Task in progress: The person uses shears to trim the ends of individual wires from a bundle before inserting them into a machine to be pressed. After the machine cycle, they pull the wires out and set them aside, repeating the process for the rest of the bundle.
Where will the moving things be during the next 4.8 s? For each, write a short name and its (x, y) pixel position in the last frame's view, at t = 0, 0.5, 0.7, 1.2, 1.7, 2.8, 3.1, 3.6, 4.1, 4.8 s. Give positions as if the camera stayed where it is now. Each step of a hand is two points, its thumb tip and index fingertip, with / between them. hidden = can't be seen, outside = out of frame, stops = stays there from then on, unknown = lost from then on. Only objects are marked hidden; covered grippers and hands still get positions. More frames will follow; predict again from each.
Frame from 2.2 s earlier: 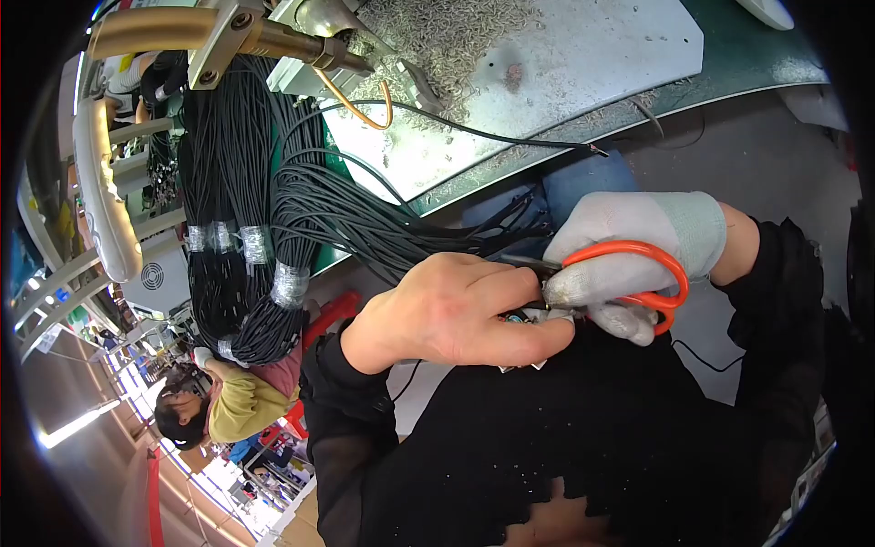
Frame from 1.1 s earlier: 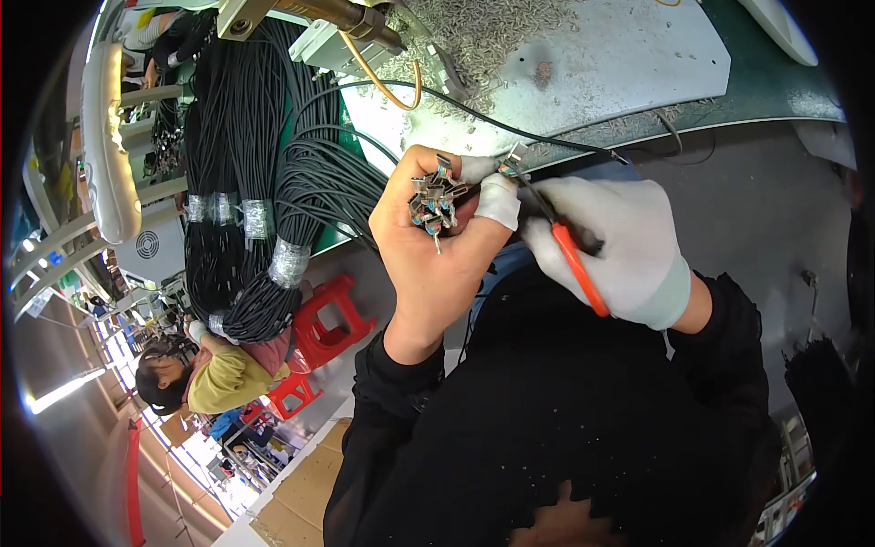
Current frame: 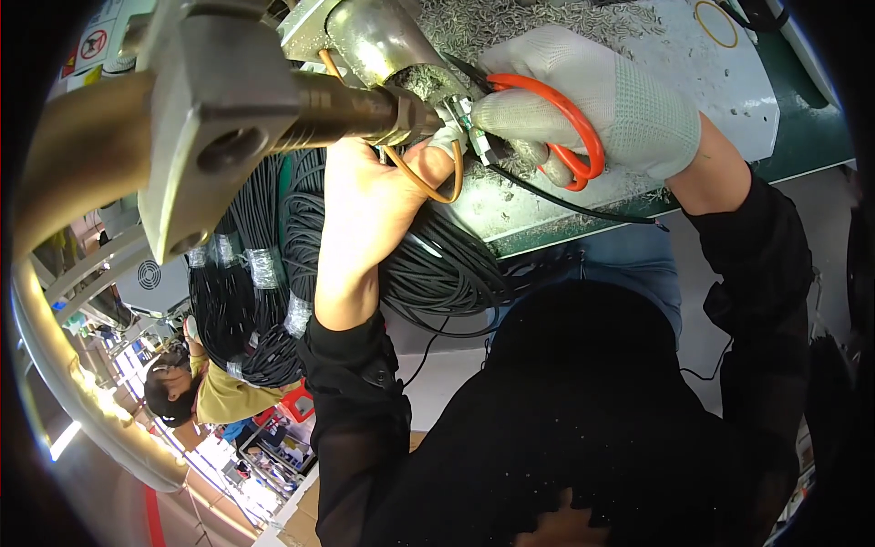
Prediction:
red-handled shears: (533, 93) (529, 103) (529, 97) (618, 210) (658, 292) (611, 323) (611, 311) (620, 327) (605, 299) (605, 302)
bundle of black cables with connectors: (410, 253) (449, 254) (441, 263) (434, 270) (524, 345) (460, 309) (485, 305) (494, 293) (494, 276) (495, 273)
left hand: (458, 132)/(437, 116) (443, 150)/(432, 145) (446, 151)/(427, 141) (445, 281)/(460, 265) (536, 321)/(557, 300) (534, 296)/(520, 280) (544, 293)/(533, 275) (560, 275)/(538, 261) (559, 258)/(533, 249) (564, 262)/(542, 249)
right hand: (503, 128)/(489, 113) (495, 135)/(464, 112) (503, 128)/(478, 126) (593, 205)/(608, 173) (624, 324)/(630, 330) (608, 289)/(620, 268) (618, 293)/(620, 270) (601, 328)/(606, 310) (583, 294)/(590, 276) (598, 287)/(599, 262)

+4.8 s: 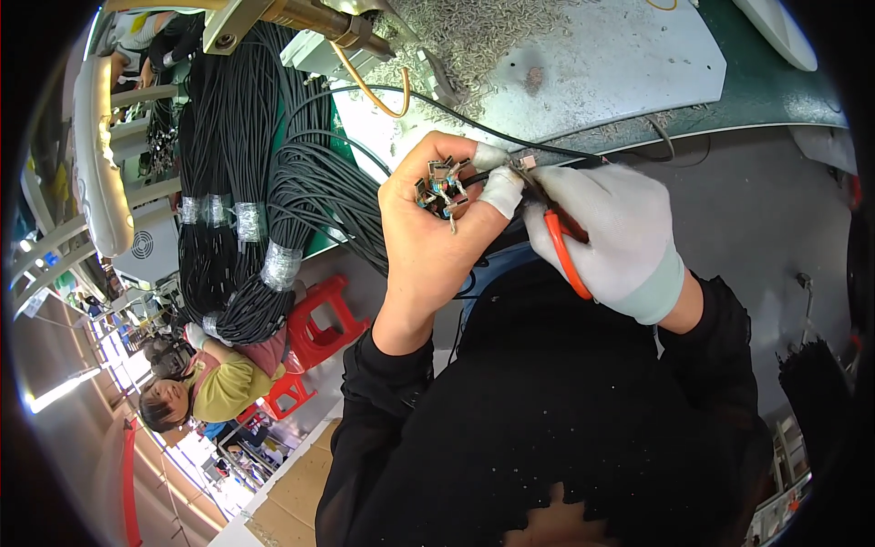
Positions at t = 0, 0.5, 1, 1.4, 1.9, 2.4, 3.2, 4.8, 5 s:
red-handled shears: (555, 224) (569, 218) (592, 154) (479, 54) (481, 46) (479, 45) (520, 187) (542, 222) (561, 225)
bundle of black cables with connectors: (443, 187) (461, 190) (354, 163) (364, 99) (376, 182) (377, 188) (390, 218) (425, 263) (445, 239)
left hand: (508, 179)/(486, 165) (525, 179)/(500, 168) (401, 145)/(395, 135) (403, 84)/(402, 86) (406, 83)/(404, 95) (408, 84)/(411, 85) (379, 170)/(431, 158) (481, 260)/(478, 227) (498, 241)/(497, 215)
right hand: (548, 211)/(545, 182) (553, 206)/(550, 175) (553, 153)/(550, 151) (446, 68)/(466, 77) (464, 66)/(444, 72) (476, 93)/(447, 80) (518, 155)/(514, 136) (539, 209)/(549, 205) (552, 219)/(561, 213)

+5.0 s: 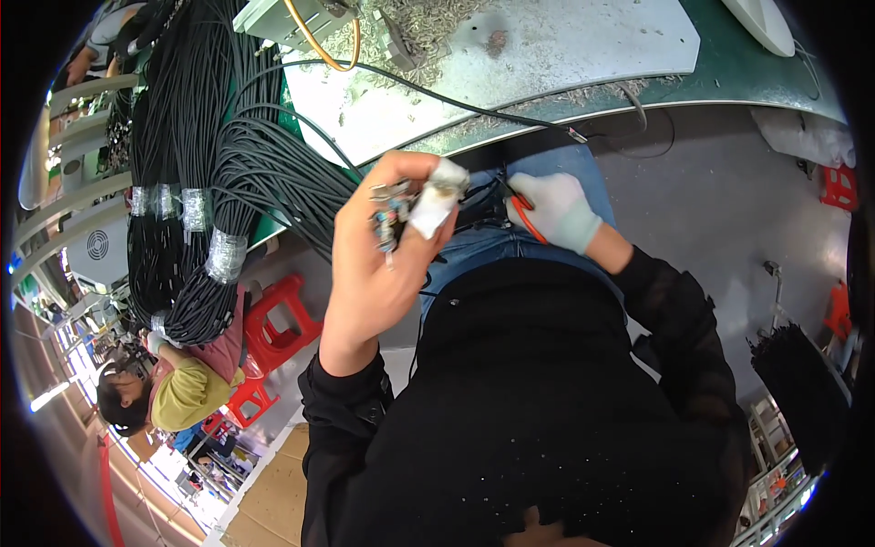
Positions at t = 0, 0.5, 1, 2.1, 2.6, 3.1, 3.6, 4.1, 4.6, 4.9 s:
red-handled shears: (521, 209) (593, 181) (589, 202) (557, 223) (543, 205) (558, 194) (500, 33) (434, 12) (429, 12) (424, 10)
bundle of black cables with connectors: (392, 213) (444, 247) (507, 276) (407, 208) (425, 184) (419, 140) (336, 177) (332, 159) (337, 167) (335, 174)
left hand: (452, 214)/(451, 185) (484, 228)/(487, 185) (499, 268)/(541, 252) (477, 178)/(445, 141) (463, 177)/(448, 136) (460, 148)/(458, 136) (354, 79)/(361, 71) (349, 75)/(353, 77) (365, 82)/(357, 77) (360, 75)/(354, 66)
right hand: (511, 203)/(520, 197) (552, 188)/(544, 194) (552, 202)/(563, 245) (536, 215)/(527, 181) (520, 180)/(519, 148) (517, 168)/(521, 174) (451, 30)/(475, 61) (390, 27)/(426, 44) (385, 27)/(422, 44) (376, 35)/(415, 47)

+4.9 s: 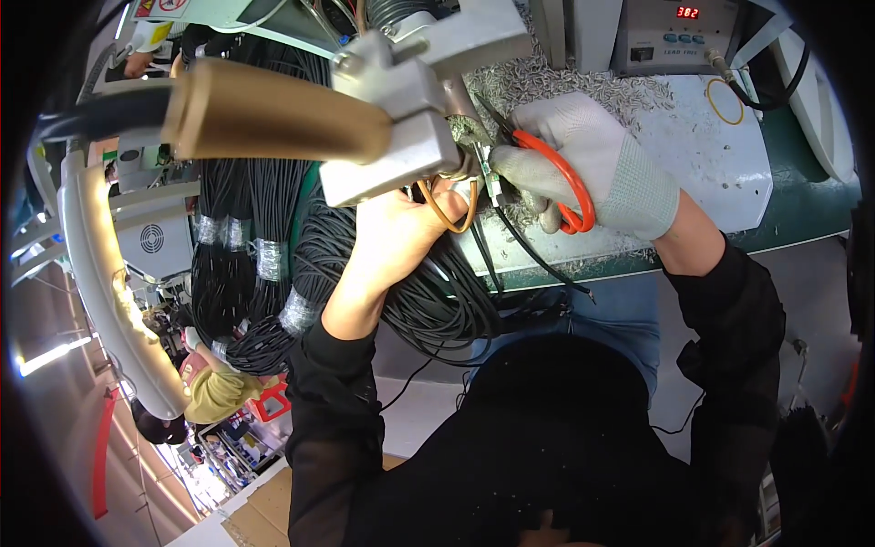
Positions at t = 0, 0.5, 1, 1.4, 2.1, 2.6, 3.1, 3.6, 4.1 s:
red-handled shears: (541, 148) (532, 145) (635, 300) (656, 289) (685, 337) (657, 314) (534, 348) (552, 348) (559, 352)
bundle of black cables with connectors: (431, 280) (423, 287) (570, 279) (577, 298) (603, 358) (564, 308) (424, 324) (453, 323) (449, 313)
left hand: (463, 183)/(457, 169) (459, 173)/(462, 171) (576, 312)/(578, 270) (584, 338)/(577, 275) (592, 353)/(594, 348) (574, 343)/(580, 311) (476, 319)/(459, 317) (506, 321)/(475, 313) (510, 312)/(480, 305)
right hand: (494, 173)/(525, 182) (521, 166)/(540, 167) (613, 265)/(610, 249) (639, 261)/(634, 254) (654, 287)/(638, 262) (633, 286)/(627, 253) (539, 331)/(531, 306) (552, 327)/(554, 308) (536, 350)/(535, 328)

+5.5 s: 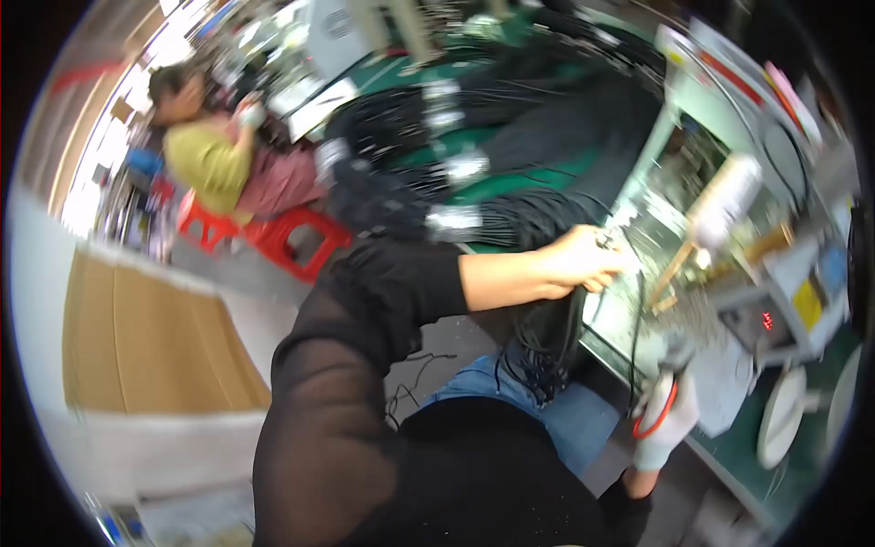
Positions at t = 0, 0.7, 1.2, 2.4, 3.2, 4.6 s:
red-handled shears: (664, 402) (673, 312) (674, 306) (677, 304) (648, 385) (651, 420)
bundle of black cables with connectors: (574, 301) (575, 294) (572, 296) (582, 298) (596, 325) (614, 399)
left hand: (629, 266)/(619, 265) (628, 274)/(619, 276) (629, 279)/(603, 283) (638, 278)/(633, 275) (613, 338)/(614, 344) (620, 394)/(638, 378)
right hand: (666, 370)/(660, 363) (663, 297)/(659, 320) (660, 302)/(659, 318) (665, 292)/(659, 316) (638, 369)/(640, 376) (641, 402)/(640, 399)

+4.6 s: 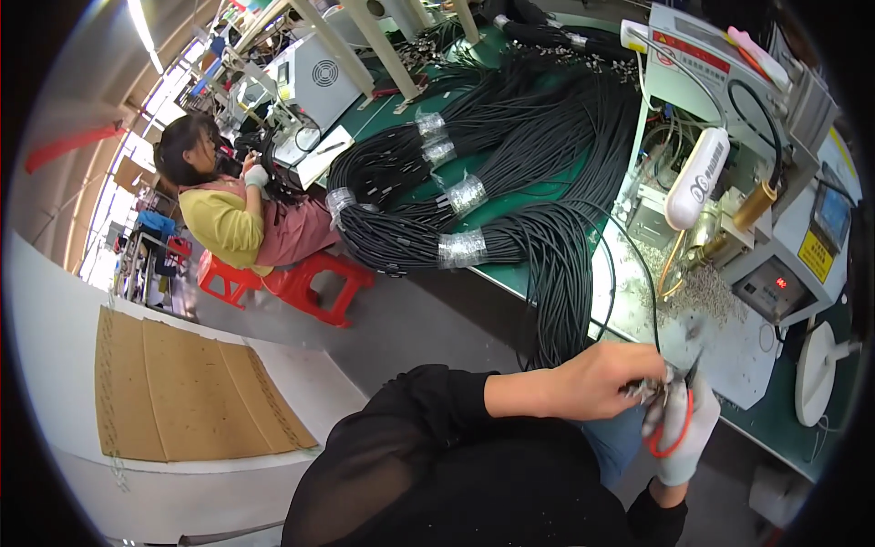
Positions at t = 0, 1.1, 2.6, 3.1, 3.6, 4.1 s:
red-handled shears: (682, 408) (660, 411) (656, 404) (693, 298) stops
bundle of black cables with connectors: (643, 391) (632, 355) (597, 296) (608, 307) stops
left hand: (648, 385)/(663, 367) (643, 380)/(647, 373) (619, 322)/(616, 316) (658, 274)/(651, 272) (661, 282)/(649, 272) (656, 277)/(644, 272)
right hand: (670, 391)/(669, 389) (668, 404)/(681, 390) (656, 384)/(656, 388) (679, 287)/(676, 302) stops

